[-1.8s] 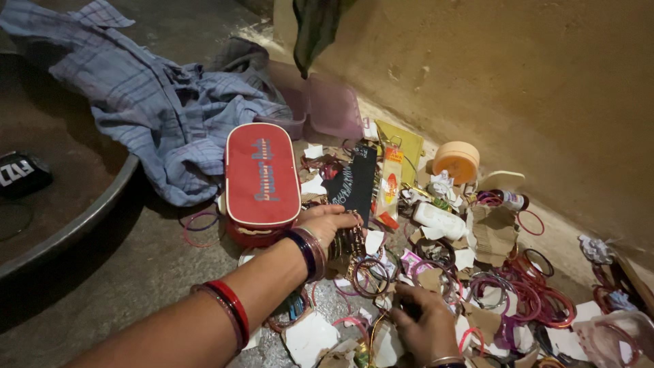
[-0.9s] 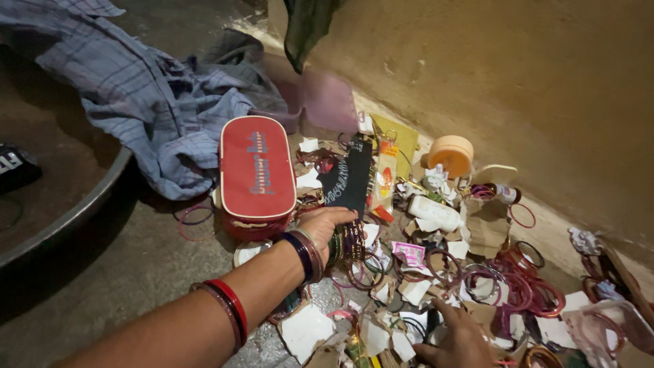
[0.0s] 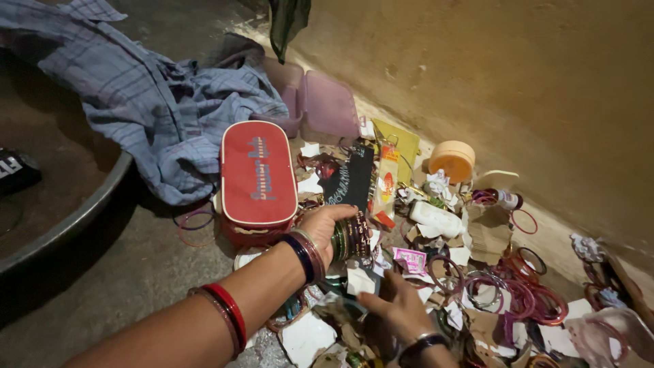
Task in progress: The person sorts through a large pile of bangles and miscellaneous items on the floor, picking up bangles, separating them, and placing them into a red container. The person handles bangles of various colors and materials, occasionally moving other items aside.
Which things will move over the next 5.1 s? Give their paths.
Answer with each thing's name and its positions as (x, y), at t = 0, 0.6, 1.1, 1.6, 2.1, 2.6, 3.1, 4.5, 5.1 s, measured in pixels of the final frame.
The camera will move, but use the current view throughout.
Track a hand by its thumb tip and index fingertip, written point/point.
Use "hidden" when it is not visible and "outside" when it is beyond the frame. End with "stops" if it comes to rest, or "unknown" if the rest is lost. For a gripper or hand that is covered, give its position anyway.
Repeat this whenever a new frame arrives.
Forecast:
stack of green bangles: (341, 238) (339, 238) (337, 243) (336, 244) (337, 245) (342, 248) (348, 255) (357, 262) (357, 264)
stack of maroon gold-dotted bangles: (360, 234) (356, 234) (353, 238) (353, 240) (355, 241) (360, 247) (365, 254) (374, 262) (375, 263)
left hand: (355, 206)/(358, 209) (348, 205)/(353, 210) (346, 209)/(350, 216) (348, 210)/(351, 217) (348, 211)/(354, 219) (354, 214)/(360, 223) (363, 221)/(366, 231) (372, 232)/(380, 241) (373, 233)/(380, 241)
right hand: (363, 296)/(392, 267) (373, 277)/(379, 252) (390, 269)/(379, 260) (388, 263)/(383, 254) (434, 265)/(433, 255) (445, 286)/(445, 272) outside (423, 301)/(427, 282) (442, 297)/(450, 270)

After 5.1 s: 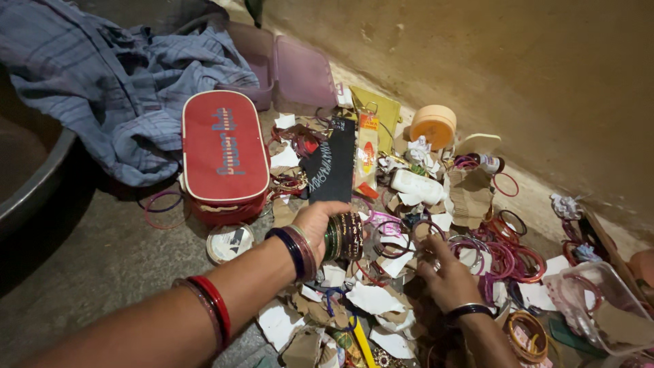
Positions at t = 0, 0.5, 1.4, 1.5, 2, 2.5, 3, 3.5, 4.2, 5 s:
stack of green bangles: (333, 238) (330, 238) (353, 247) (359, 252) (392, 247) (461, 269) (550, 327) outside outside outside
stack of maroon gold-dotted bangles: (352, 236) (347, 235) (372, 243) (378, 247) (414, 244) (488, 270) (592, 336) outside outside outside
dark maroon bangle: (427, 236) (429, 263) hidden hidden hidden hidden hidden hidden hidden hidden
left hand: (348, 206)/(356, 213) (346, 204)/(353, 211) (366, 225)/(360, 202) (372, 225)/(366, 201) (410, 238)/(403, 213) (481, 257)/(472, 239) (581, 316)/(564, 290) (626, 365)/(617, 346) outside/(612, 352) outside/(598, 345)
right hand: (423, 265)/(430, 238) (436, 273)/(440, 265) (402, 268)/(397, 229) (400, 260)/(395, 231) (430, 242)/(426, 243) (506, 278)/(502, 277) (615, 341)/(602, 343) outside outside outside

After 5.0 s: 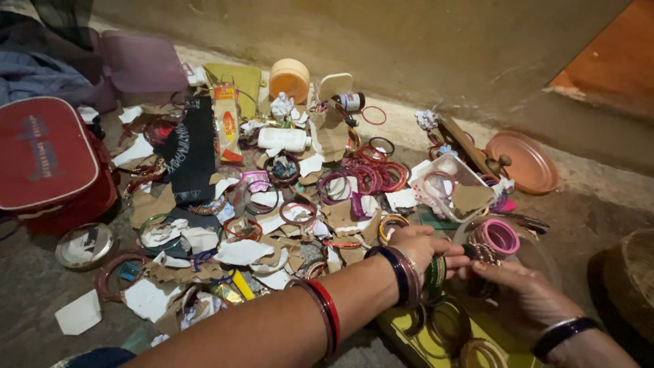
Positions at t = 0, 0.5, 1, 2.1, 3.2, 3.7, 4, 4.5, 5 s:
stack of green bangles: (435, 273) (444, 278) (435, 273) (452, 291) hidden hidden hidden (284, 204) (216, 185)
stack of maroon gold-dotted bangles: (482, 266) (491, 286) (491, 297) (518, 303) (533, 309) (515, 307) (481, 289) (327, 206) (280, 190)
left hand: (448, 243)/(433, 228) (463, 247)/(458, 238) (451, 243)/(451, 238) (467, 287)/(472, 274) (457, 355)/(466, 351) (461, 347)/(475, 348) (418, 271)/(443, 271) (288, 170)/(298, 166) (216, 157)/(225, 149)
right hand: (479, 265)/(469, 267) (508, 262)/(488, 254) (527, 270)/(490, 272) (560, 283)/(518, 287) (573, 286)/(529, 289) (552, 287)/(511, 291) (489, 281)/(472, 276) (345, 169)/(323, 182) (279, 173)/(273, 177)

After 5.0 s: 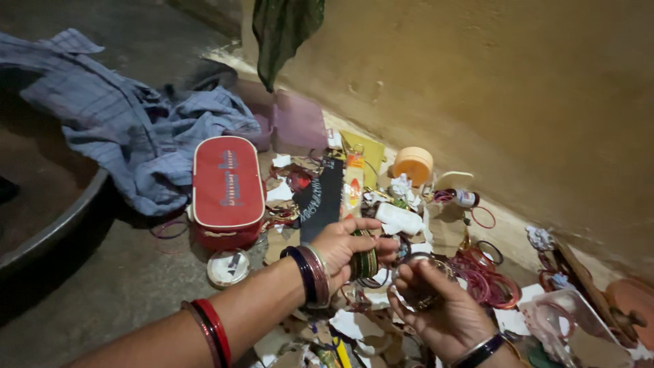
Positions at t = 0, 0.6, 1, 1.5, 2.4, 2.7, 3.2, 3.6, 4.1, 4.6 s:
red zippered pouch: (228, 189) (228, 189) (228, 189) (228, 189) (228, 189) (228, 189) (227, 179) (216, 183) (195, 181) (189, 178)
stack of green bangles: (365, 257) (321, 232) (318, 232) (314, 232) (304, 222) (298, 216) (290, 213) (267, 187) (169, 147) (152, 165)
stack of maroon gold-dotted bangles: (424, 282) (366, 249) (350, 250) (344, 250) (349, 250) (343, 237) (338, 234) (321, 215) (224, 167) (213, 170)
left hand: (377, 235)/(378, 226) (354, 225)/(356, 207) (352, 226)/(357, 213) (346, 225)/(354, 220) (307, 206)/(310, 207) (271, 223)/(269, 194) (259, 208)/(249, 180) (172, 159)/(174, 156) (134, 164)/(149, 164) (131, 168)/(149, 169)
right hand: (428, 266)/(418, 267) (350, 254)/(353, 251) (332, 259)/(336, 250) (322, 255)/(327, 249) (324, 246)/(327, 246) (318, 233)/(324, 238) (315, 233)/(320, 235) (301, 212)/(305, 214) (215, 197)/(230, 185) (215, 205)/(223, 191)

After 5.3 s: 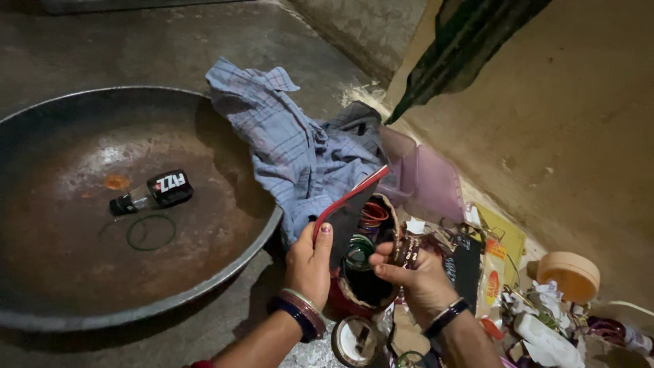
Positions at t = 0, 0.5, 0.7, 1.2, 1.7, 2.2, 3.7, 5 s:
red zippered pouch: (358, 240) (359, 238) (360, 235) (367, 236) (376, 242) (384, 251) stops
stack of maroon gold-dotted bangles: (406, 254) (377, 266) (372, 270) (367, 273) (381, 291) hidden hidden hidden
left hand: (325, 225)/(331, 226) (332, 226)/(337, 231) (334, 226)/(338, 226) (341, 228)/(342, 233) (392, 250)/(377, 244) (425, 319)/(430, 289) outside/(419, 366) (459, 336)/(464, 330)
right hand: (379, 269)/(382, 249) (369, 287)/(375, 273) (372, 296)/(365, 282) (376, 295)/(365, 284) (424, 308)/(416, 301) outside/(435, 365) outside outside

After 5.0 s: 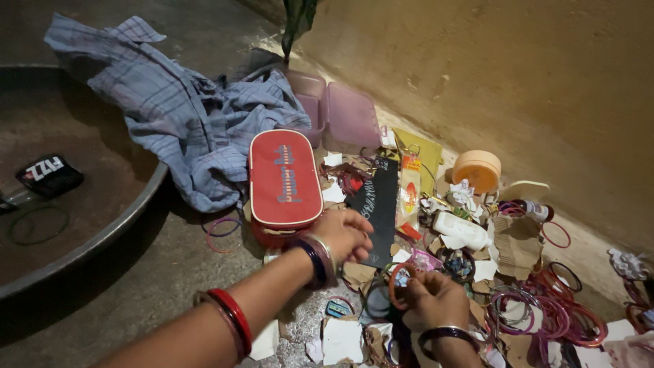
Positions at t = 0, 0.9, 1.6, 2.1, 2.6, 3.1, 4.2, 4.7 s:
left hand: (363, 237)/(368, 231) (337, 233)/(349, 230) (327, 234)/(337, 231) (253, 183)/(262, 179) (96, 148)/(108, 137) (77, 161)/(66, 143) (335, 251)/(342, 242) (331, 252)/(338, 246)
right hand: (412, 279)/(410, 282) (332, 281)/(331, 277) (348, 204)/(347, 198) (88, 153)/(68, 149) (11, 94)/outside (94, 132)/(60, 114) (367, 286)/(372, 280) (353, 295)/(355, 287)

